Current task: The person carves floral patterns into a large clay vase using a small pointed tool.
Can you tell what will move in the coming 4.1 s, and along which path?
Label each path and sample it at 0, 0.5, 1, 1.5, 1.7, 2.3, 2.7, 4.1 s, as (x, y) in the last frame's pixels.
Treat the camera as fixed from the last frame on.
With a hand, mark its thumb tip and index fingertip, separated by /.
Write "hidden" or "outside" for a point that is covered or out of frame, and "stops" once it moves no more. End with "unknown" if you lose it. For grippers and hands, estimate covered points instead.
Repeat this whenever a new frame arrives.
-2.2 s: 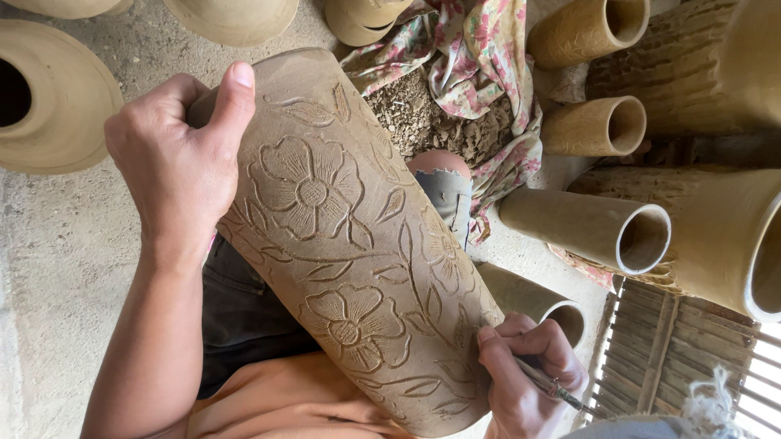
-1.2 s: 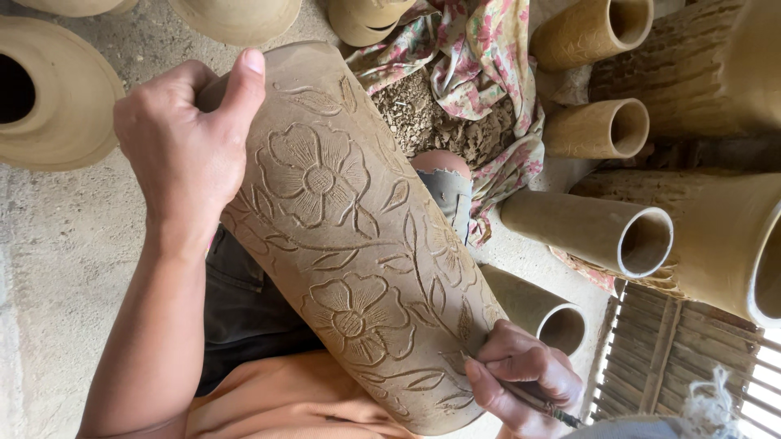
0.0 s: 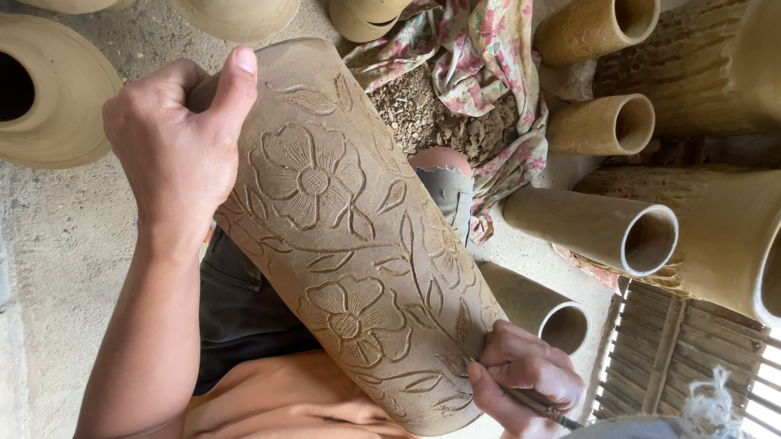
small pointed carving tool: (527, 400) (550, 397) (526, 394) (526, 396) (532, 396) (539, 402) (522, 397) (523, 396)
right hand: (469, 366)/(509, 383) (475, 393)/(495, 403) (459, 376)/(492, 381) (465, 379)/(495, 382) (464, 377)/(500, 382) (467, 378)/(502, 384) (474, 361)/(506, 380) (465, 364)/(505, 384)

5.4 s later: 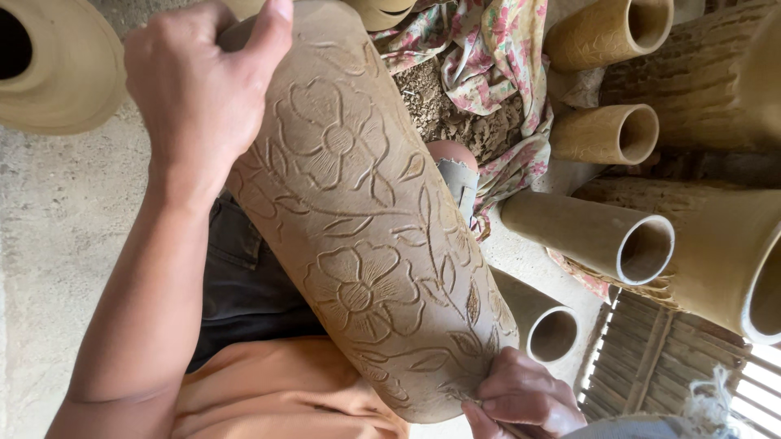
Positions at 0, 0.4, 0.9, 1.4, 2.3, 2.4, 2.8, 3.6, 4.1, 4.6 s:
large clay vase with carved flowers: (362, 210) (363, 212) (361, 212) (355, 209) (368, 222) (356, 237) (297, 263) (287, 260) stops
small pointed carving tool: (512, 426) (505, 418) (521, 413) (535, 404) (581, 405) (586, 405) (513, 424) (511, 415) (509, 413) (506, 408)
left hand: (268, 6)/(249, 58) (283, 4)/(261, 21) (275, 7)/(262, 17) (255, 20)/(251, 17) (258, 51)/(215, 113) (240, 122)/(207, 161) (178, 169)/(157, 201) (154, 178)/(138, 204) (154, 183)/(141, 206) (151, 187)/(141, 206)
right hand: (461, 397)/(499, 410) (459, 391)/(490, 399) (470, 388)/(502, 390) (485, 382)/(515, 388) (531, 382)/(528, 405) (579, 361)/(585, 381) (498, 392)/(524, 410) (490, 386)/(518, 405) (492, 386)/(516, 404) (497, 384)/(520, 403)

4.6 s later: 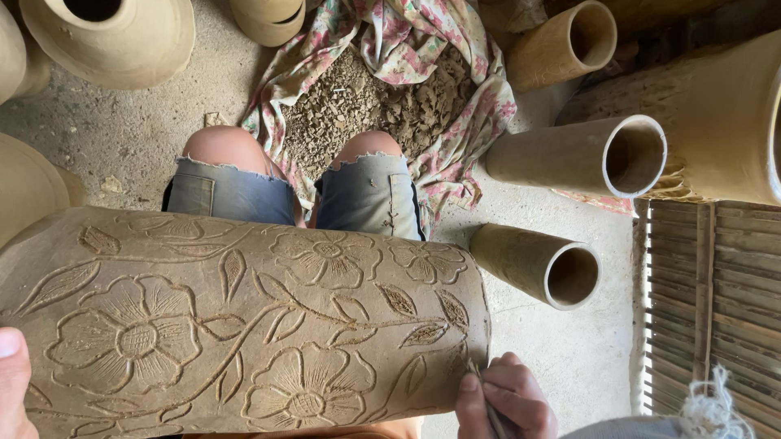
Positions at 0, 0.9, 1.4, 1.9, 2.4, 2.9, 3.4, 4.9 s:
small pointed carving tool: (488, 404) (494, 407) (474, 413) (474, 412) (480, 414) (481, 412) (460, 404) (455, 418)
left hand: (49, 322)/(59, 338) (48, 325)/(60, 334) (45, 330)/(57, 335) (46, 333)/(58, 335) (39, 335)/(52, 331) (37, 335)/(54, 327) (53, 339)/(58, 365) (49, 351)/(71, 356)
right hand: (475, 378)/(500, 394) (477, 379)/(499, 395) (464, 390)/(477, 415) (464, 386)/(481, 412) (469, 380)/(489, 403) (465, 379)/(479, 401) (444, 381)/(468, 397) (438, 397)/(459, 417)

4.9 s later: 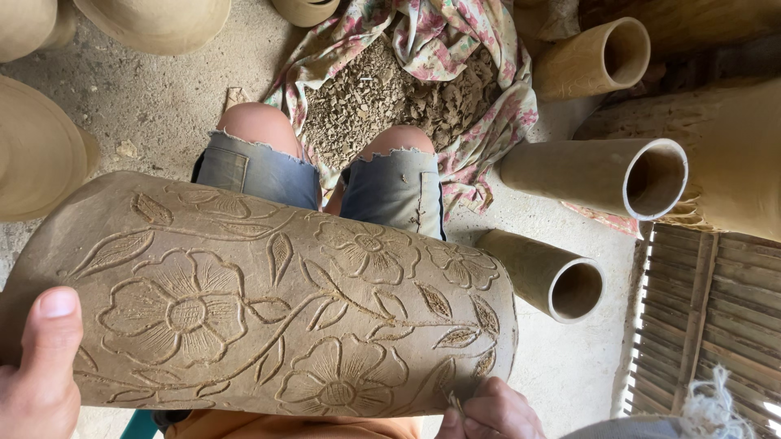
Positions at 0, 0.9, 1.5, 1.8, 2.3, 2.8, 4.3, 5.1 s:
large clay vase with carved flowers: (259, 307) (257, 309) (258, 310) (257, 311) (257, 311) (257, 311) (289, 232) (306, 285)
small pointed carving tool: (463, 417) (469, 409) (469, 409) (469, 410) (461, 415) (458, 416) (563, 393) (475, 369)
left hand: (66, 307)/(83, 314) (62, 311)/(81, 300) (64, 309)/(81, 306) (61, 314)/(73, 304) (64, 311)/(77, 308) (62, 311)/(76, 309) (84, 213)/(90, 232) (145, 319)/(118, 329)
right hand: (447, 395)/(467, 417) (463, 387)/(473, 413) (462, 390)/(465, 419) (460, 390)/(463, 416) (456, 394)/(466, 426) (454, 390)/(465, 416) (536, 338)/(567, 347) (467, 353)/(466, 371)

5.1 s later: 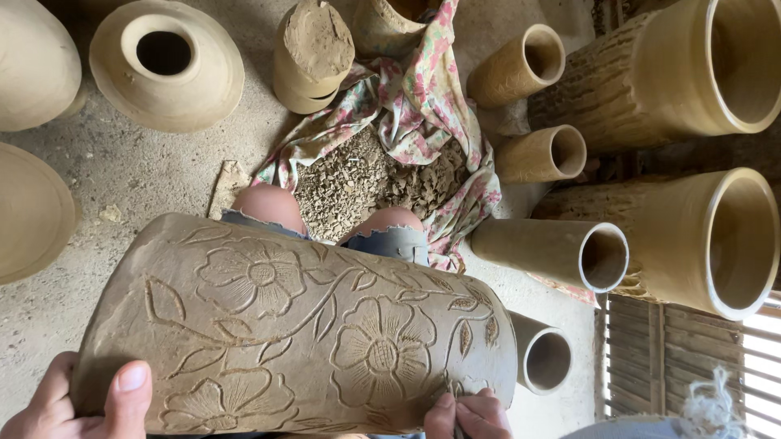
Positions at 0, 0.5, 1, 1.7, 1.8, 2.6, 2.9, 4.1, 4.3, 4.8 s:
large clay vase with carved flowers: (299, 333) (288, 328) (290, 327) (289, 327) (289, 328) (288, 325) (289, 323) (289, 322) (289, 322) (289, 309)
small pointed carving tool: (455, 415) (440, 420) (441, 417) (448, 420) (447, 419) (454, 422) (438, 423) (441, 423) (440, 422) hidden
left hand: (143, 364)/(106, 377) (128, 362)/(104, 379) (130, 360)/(103, 377) (130, 359)/(101, 373) (129, 360)/(101, 374) (131, 364)/(103, 373) (130, 366)/(102, 372) (132, 365)/(103, 368) (129, 364)/(101, 377) (129, 328)/(112, 339)
right hand: (448, 399)/(446, 417) (436, 409)/(451, 423) (436, 407)/(444, 427) (438, 407)/(445, 428) (441, 404)/(449, 427) (442, 401)/(448, 424) (438, 411)/(447, 430) (434, 398)/(444, 423) (431, 395)/(442, 419) (339, 427)/(342, 415)

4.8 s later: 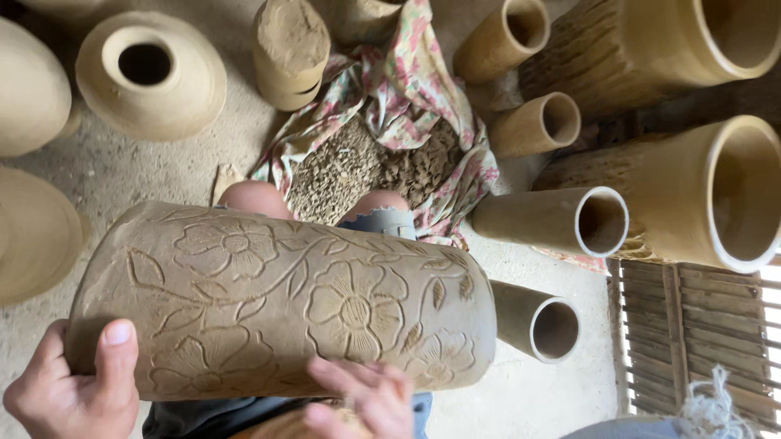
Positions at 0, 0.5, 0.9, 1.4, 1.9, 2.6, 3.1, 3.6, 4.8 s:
large clay vase with carved flowers: (283, 305) (293, 286) (278, 334) (292, 351) (313, 277) (346, 276) (356, 269) (363, 259) (366, 244)
small pointed carving tool: hidden hidden hidden hidden hidden (537, 312) (486, 305) (416, 296) (383, 290)
left hand: (123, 335)/(111, 348) (113, 275)/(113, 295) (73, 331)/(97, 353) unknown
right hand: (336, 415)/(336, 403) (489, 300)/(493, 275) (459, 295)/(463, 270) (493, 288)/(451, 288) (388, 368)/(383, 352) (517, 310)/(516, 300) (535, 315)/(519, 299) (399, 312)/(396, 288) (356, 308)/(365, 293)

